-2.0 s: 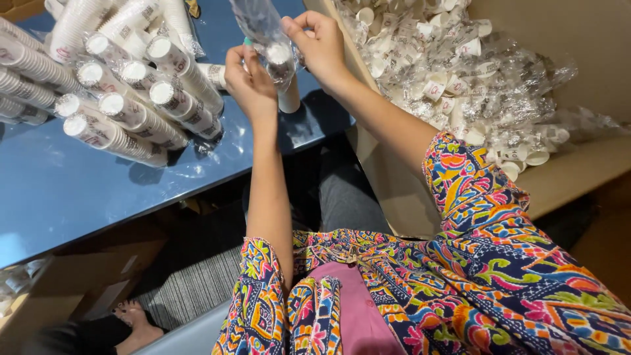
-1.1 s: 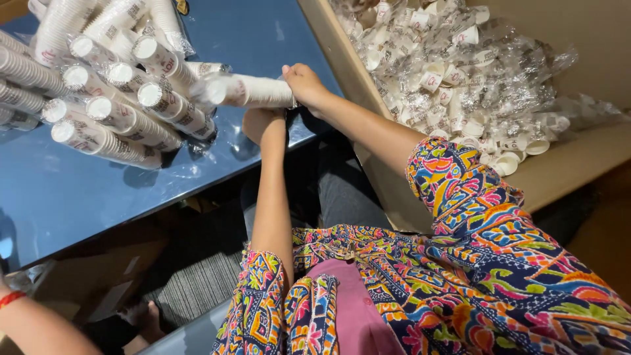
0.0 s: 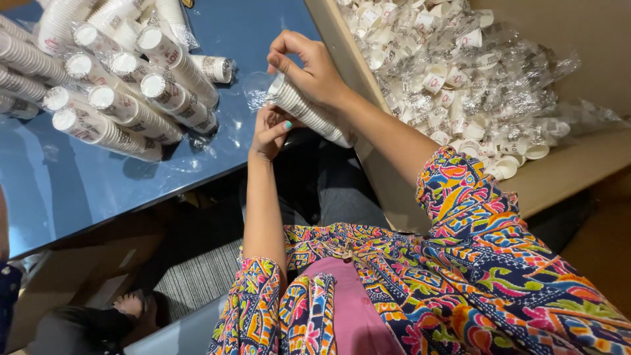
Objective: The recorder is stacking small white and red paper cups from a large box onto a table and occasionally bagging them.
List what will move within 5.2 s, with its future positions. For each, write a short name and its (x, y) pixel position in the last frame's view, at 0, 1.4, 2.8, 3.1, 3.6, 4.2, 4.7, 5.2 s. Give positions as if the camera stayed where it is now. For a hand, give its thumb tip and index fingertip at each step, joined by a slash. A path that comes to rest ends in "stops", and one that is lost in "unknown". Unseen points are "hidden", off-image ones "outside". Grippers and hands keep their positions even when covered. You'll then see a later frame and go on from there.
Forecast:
tall stack of paper cups: (308, 110) (271, 97) (177, 113) (158, 140) (147, 117) (175, 112) stops
clear plastic sleeve: (302, 107) (270, 97) (174, 114) (158, 141) (148, 117) (175, 112) stops
left hand: (287, 127)/(297, 97) (260, 89)/(258, 81) (237, 117)/(213, 87) (197, 132)/(157, 145) (201, 123)/(151, 138) (428, 137)/(432, 127) (435, 126)/(447, 84) (455, 125)/(442, 86)
right hand: (267, 59)/(274, 63) (273, 81)/(283, 75) (259, 136)/(265, 131) (259, 119)/(248, 110) (366, 58)/(365, 50) (426, 134)/(422, 123) (448, 97)/(435, 91) (439, 109)/(429, 104)

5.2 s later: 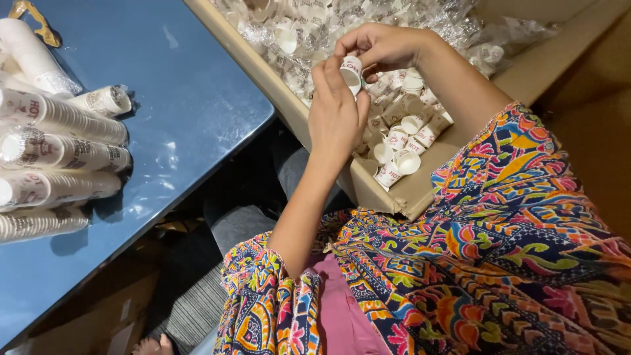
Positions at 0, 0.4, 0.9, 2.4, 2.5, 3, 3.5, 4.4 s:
short stack of white and red paper cups: (351, 75) (355, 74) (346, 74) (325, 50) (321, 54) (322, 64) stops
left hand: (366, 90)/(335, 54) (360, 88)/(331, 65) (357, 87)/(331, 65) (316, 56)/(322, 40) (309, 61)/(321, 49) (306, 67)/(323, 57) (304, 61)/(333, 45) (302, 59)/(317, 49)
right hand: (353, 74)/(342, 72) (373, 108)/(368, 102) (366, 100)/(360, 89) (349, 62)/(339, 56) (361, 105)/(353, 94) (347, 87)/(340, 68) (333, 63)/(337, 37) (341, 69)/(336, 55)

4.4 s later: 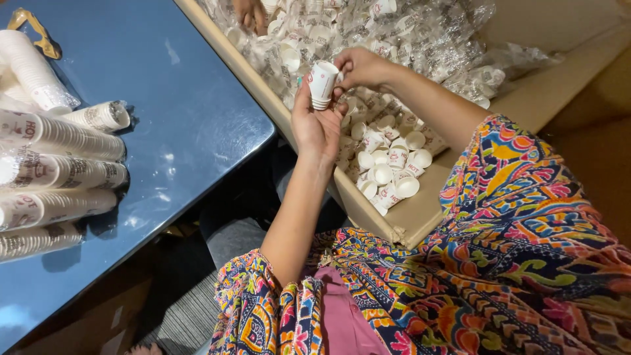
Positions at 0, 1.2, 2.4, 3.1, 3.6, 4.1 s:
short stack of white and red paper cups: (322, 85) (327, 78) (334, 81) (341, 79) (325, 74) (324, 76)
left hand: (301, 81)/(316, 71) (309, 77)/(320, 67) (315, 80)/(322, 72) (321, 79)/(331, 70) (313, 76)/(311, 65) (315, 80)/(314, 66)
right hand: (339, 88)/(334, 75) (370, 126)/(359, 111) (350, 125)/(348, 119) (362, 60)/(339, 46) (350, 118)/(340, 116) (358, 45)/(353, 38)

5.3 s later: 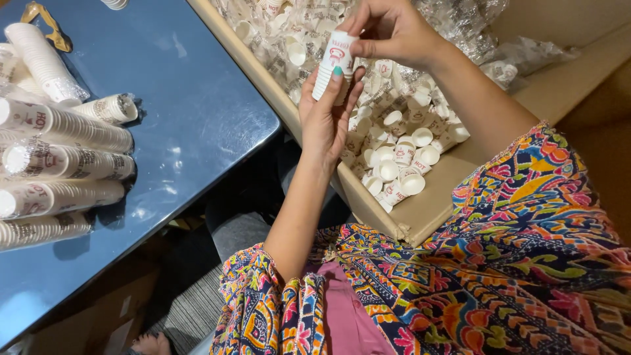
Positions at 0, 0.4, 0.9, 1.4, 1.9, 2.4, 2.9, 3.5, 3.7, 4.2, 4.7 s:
short stack of white and red paper cups: (335, 69) (341, 73) (343, 74) (343, 74) (342, 72) (354, 67) (357, 61) (367, 73) (358, 75) (379, 82) (381, 82)
white and red paper cup: hidden hidden hidden (372, 7) (354, 23) (362, 41) (359, 33) (370, 50) (360, 51) (386, 59) hidden
white and red paper cup: hidden hidden hidden hidden hidden hidden hidden hidden hidden (411, 42) (390, 53)
white and red paper cup: hidden hidden hidden hidden hidden hidden hidden hidden hidden (437, 36) (395, 27)
left hand: (334, 74)/(328, 62) (335, 72)/(334, 56) (338, 76)/(335, 57) (341, 77)/(336, 59) (325, 70)/(334, 61) (346, 68)/(361, 57) (336, 62)/(360, 56) (347, 76)/(368, 73) (343, 79)/(361, 74) (363, 83)/(376, 72) (372, 86)/(379, 72)
right hand: (356, 37)/(354, 32) (355, 98)/(356, 101) (364, 88)/(357, 77) (376, 31)/(366, 1) (365, 37)/(356, 2) (373, 62)/(356, 24) (361, 122)/(356, 121) (367, 127)/(353, 119) (352, 73)/(352, 68) (453, 13)/(431, 18) (378, 33)/(376, 49)

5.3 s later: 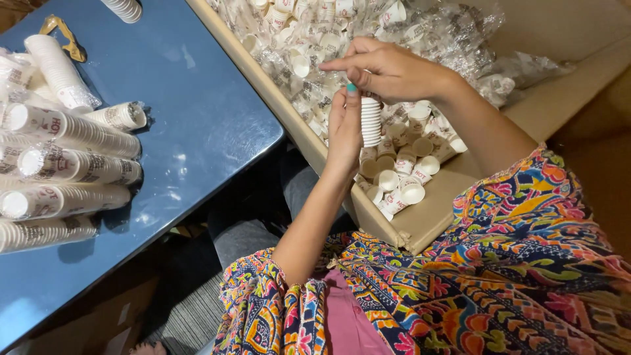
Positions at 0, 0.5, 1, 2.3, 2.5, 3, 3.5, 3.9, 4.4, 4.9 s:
short stack of white and red paper cups: (370, 113) (377, 106) (373, 111) (372, 110) (370, 107) (365, 107) (367, 116) (370, 106) (378, 115) (341, 101)
white and red paper cup: (401, 50) (409, 58) (378, 86) (376, 88) (372, 83) (365, 83) hidden hidden hidden hidden
white and red paper cup: hidden hidden hidden (373, 50) (381, 41) (361, 55) (361, 78) (375, 78) hidden hidden
white and red paper cup: hidden hidden hidden (383, 5) outside (402, 14) (429, 54) (411, 56) (383, 90) (330, 73)
left hand: (353, 89)/(370, 92) (372, 91)/(379, 85) (374, 98)/(377, 91) (367, 93)/(374, 94) (363, 91)/(369, 90) (356, 95)/(364, 91) (359, 101)/(367, 87) (371, 98)/(365, 80) (377, 110)/(369, 88) (329, 91)/(334, 77)
right hand: (354, 86)/(329, 73) (411, 69)/(375, 41) (345, 62)/(336, 74) (376, 42)/(359, 30) (384, 40)/(368, 24) (390, 59)/(358, 30) (429, 96)/(381, 79) (403, 69)/(370, 48) (379, 84)/(349, 84) (343, 109)/(336, 108)

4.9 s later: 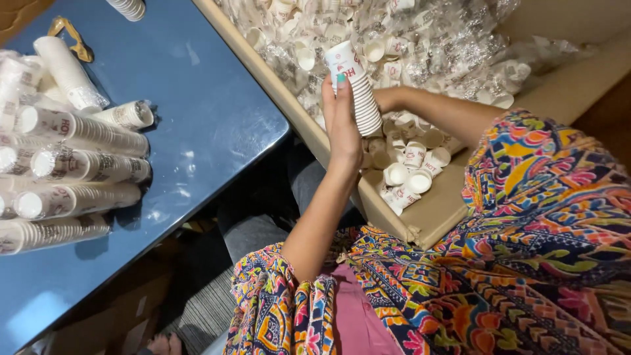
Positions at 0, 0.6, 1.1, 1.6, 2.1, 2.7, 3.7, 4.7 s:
short stack of white and red paper cups: (354, 89) (354, 89) (357, 91) (367, 94) (386, 109) (375, 101) (371, 96) (362, 86)
white and red paper cup: (342, 59) (345, 59) (350, 62) (365, 65) hidden hidden hidden hidden
white and red paper cup: hidden hidden (372, 56) (375, 17) (396, 62) hidden hidden hidden
white and red paper cup: hidden hidden (396, 59) (414, 16) (420, 28) (377, 65) hidden hidden
white and red paper cup: hidden hidden hidden hidden hidden hidden (363, 33) (355, 54)
left hand: (341, 79)/(345, 64) (341, 81)/(350, 68) (348, 82)/(357, 72) (361, 84)/(368, 73) (387, 93)/(391, 77) (370, 84)/(381, 74) (371, 83)/(380, 76) (355, 76)/(361, 66)
right hand: (353, 97)/(346, 96) (367, 117)/(364, 110) (386, 82)/(358, 59) (398, 51)/(376, 22) (423, 48)/(384, 47) (380, 81)/(341, 52) (361, 49)/(358, 20) (391, 112)/(383, 103)

